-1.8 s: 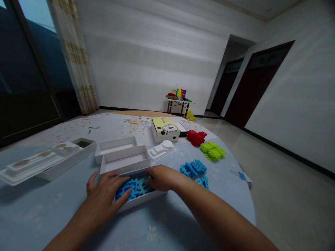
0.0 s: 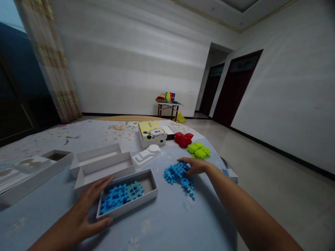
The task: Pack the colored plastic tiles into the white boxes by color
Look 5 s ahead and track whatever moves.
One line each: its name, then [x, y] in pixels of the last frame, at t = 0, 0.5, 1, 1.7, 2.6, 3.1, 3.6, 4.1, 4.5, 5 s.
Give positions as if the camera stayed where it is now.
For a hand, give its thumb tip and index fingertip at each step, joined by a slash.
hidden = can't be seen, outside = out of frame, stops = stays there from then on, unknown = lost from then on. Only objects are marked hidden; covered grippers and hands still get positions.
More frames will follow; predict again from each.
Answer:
stack of blue square tiles: [182, 167] [183, 167] [183, 167] [185, 168] [185, 166] [173, 165] [150, 176] [141, 182] [139, 183] [115, 193]
left hand: [105, 215]/[111, 179] [110, 220]/[120, 197] [111, 216]/[116, 199] [107, 219]/[116, 198] [138, 195]/[138, 182] [134, 194]/[138, 181] [110, 182]/[110, 180] [115, 187]/[117, 184] [114, 187]/[116, 183] [102, 179]/[103, 178]
right hand: [188, 177]/[178, 161] [188, 175]/[181, 162] [188, 178]/[181, 162] [191, 177]/[185, 163] [190, 174]/[184, 162] [175, 175]/[169, 157] [151, 190]/[143, 170] [142, 197]/[133, 177] [137, 199]/[129, 175] [112, 215]/[106, 187]

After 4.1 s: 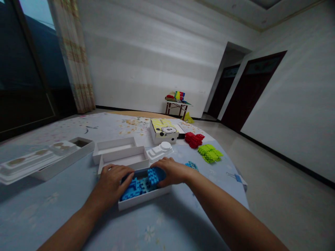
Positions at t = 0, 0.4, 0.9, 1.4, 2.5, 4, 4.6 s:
stack of blue square tiles: [155, 176] [153, 176] [132, 182] [142, 183] [137, 185] stops
left hand: [134, 176]/[135, 174] [133, 176]/[134, 173] [123, 167]/[123, 167] [126, 169]/[125, 169] [125, 169]/[123, 166] [124, 169]/[122, 167] [122, 170]/[121, 167]
right hand: [158, 189]/[149, 170] [154, 190]/[145, 167] [133, 202]/[126, 175] [147, 190]/[144, 162] [195, 174]/[198, 170] [196, 166]/[194, 159] [196, 167]/[196, 160]

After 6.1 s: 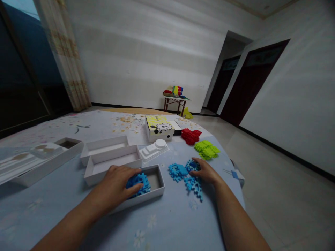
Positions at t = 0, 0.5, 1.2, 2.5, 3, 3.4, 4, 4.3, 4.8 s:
stack of blue square tiles: [137, 183] [137, 185] [136, 185] [123, 191] stops
bunch of blue cut-out tiles: [193, 167] [192, 168] [193, 168] [191, 168] [192, 169] [176, 160] [156, 180] stops
left hand: [143, 186]/[143, 174] [141, 192]/[142, 171] [133, 184]/[136, 173] [104, 171]/[103, 172] [106, 174]/[107, 173] [104, 176]/[105, 173] [104, 178]/[105, 174] stops
right hand: [191, 173]/[192, 159] [190, 174]/[190, 159] [191, 174]/[191, 160] [191, 170]/[193, 164] [192, 168]/[192, 162] [175, 160]/[175, 153] [149, 179]/[154, 172] [154, 166]/[154, 162] [177, 169]/[178, 161]

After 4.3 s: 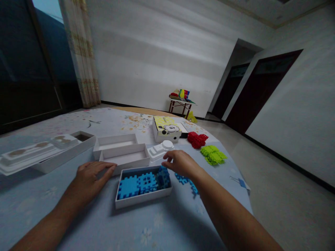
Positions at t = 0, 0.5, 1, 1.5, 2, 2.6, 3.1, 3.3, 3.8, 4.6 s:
solid blue square tile: [183, 173] [183, 173] [182, 171] [176, 159] [147, 179] [149, 181] stops
bunch of flat blue tiles: hidden hidden hidden [186, 172] [186, 172] [182, 170] [185, 169] [189, 163] [189, 163] [189, 168]
left hand: [116, 170]/[115, 168] [116, 170]/[113, 167] [118, 170]/[114, 166] [128, 178]/[128, 173] [130, 181]/[132, 174] [143, 195]/[146, 191] [123, 177]/[124, 168] [117, 174]/[117, 165] [116, 174]/[116, 167] [119, 175]/[120, 169]
right hand: [163, 164]/[163, 160] [185, 170]/[185, 162] [191, 167]/[187, 166] [182, 160]/[177, 155] [158, 182]/[153, 176] [179, 175]/[179, 165] [185, 167]/[181, 165] [189, 160]/[186, 163] [189, 165]/[186, 164] [192, 170]/[187, 163]

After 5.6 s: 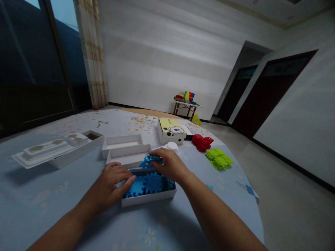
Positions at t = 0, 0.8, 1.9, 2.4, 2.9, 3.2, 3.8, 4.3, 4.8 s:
bunch of flat blue tiles: [151, 162] [139, 183] [144, 181] [141, 184] [141, 184] [145, 183] [145, 184] [142, 184] [145, 183]
left hand: [134, 181]/[135, 183] [128, 179]/[132, 176] [135, 199]/[143, 181] [132, 181]/[137, 172] [130, 179]/[134, 174] [132, 185]/[136, 174] [134, 199]/[141, 178] [133, 200]/[136, 186] [133, 197]/[135, 179]
right hand: [152, 164]/[148, 155] [145, 170]/[142, 163] [158, 170]/[154, 168] [148, 170]/[139, 170] [148, 169]/[140, 173] [161, 162]/[154, 161] [161, 175]/[155, 172] [146, 174]/[144, 173] [177, 163]/[175, 158]

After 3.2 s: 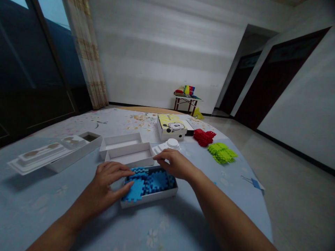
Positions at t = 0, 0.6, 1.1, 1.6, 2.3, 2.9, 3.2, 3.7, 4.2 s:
bunch of blue triangular tiles: [210, 187] [210, 187] [210, 187] [210, 187] [202, 181] [193, 170] [193, 170] [184, 163] [187, 164]
left hand: [130, 186]/[134, 175] [133, 201]/[140, 179] [131, 202]/[135, 188] [132, 199]/[133, 181] [125, 176]/[123, 173] [121, 174]/[120, 172] stops
right hand: [159, 161]/[152, 161] [160, 175]/[154, 172] [144, 174]/[142, 173] [177, 161]/[174, 156] [200, 188]/[194, 177] [190, 165]/[189, 158] [196, 186]/[195, 171] [189, 167]/[187, 162] [193, 167]/[188, 160]

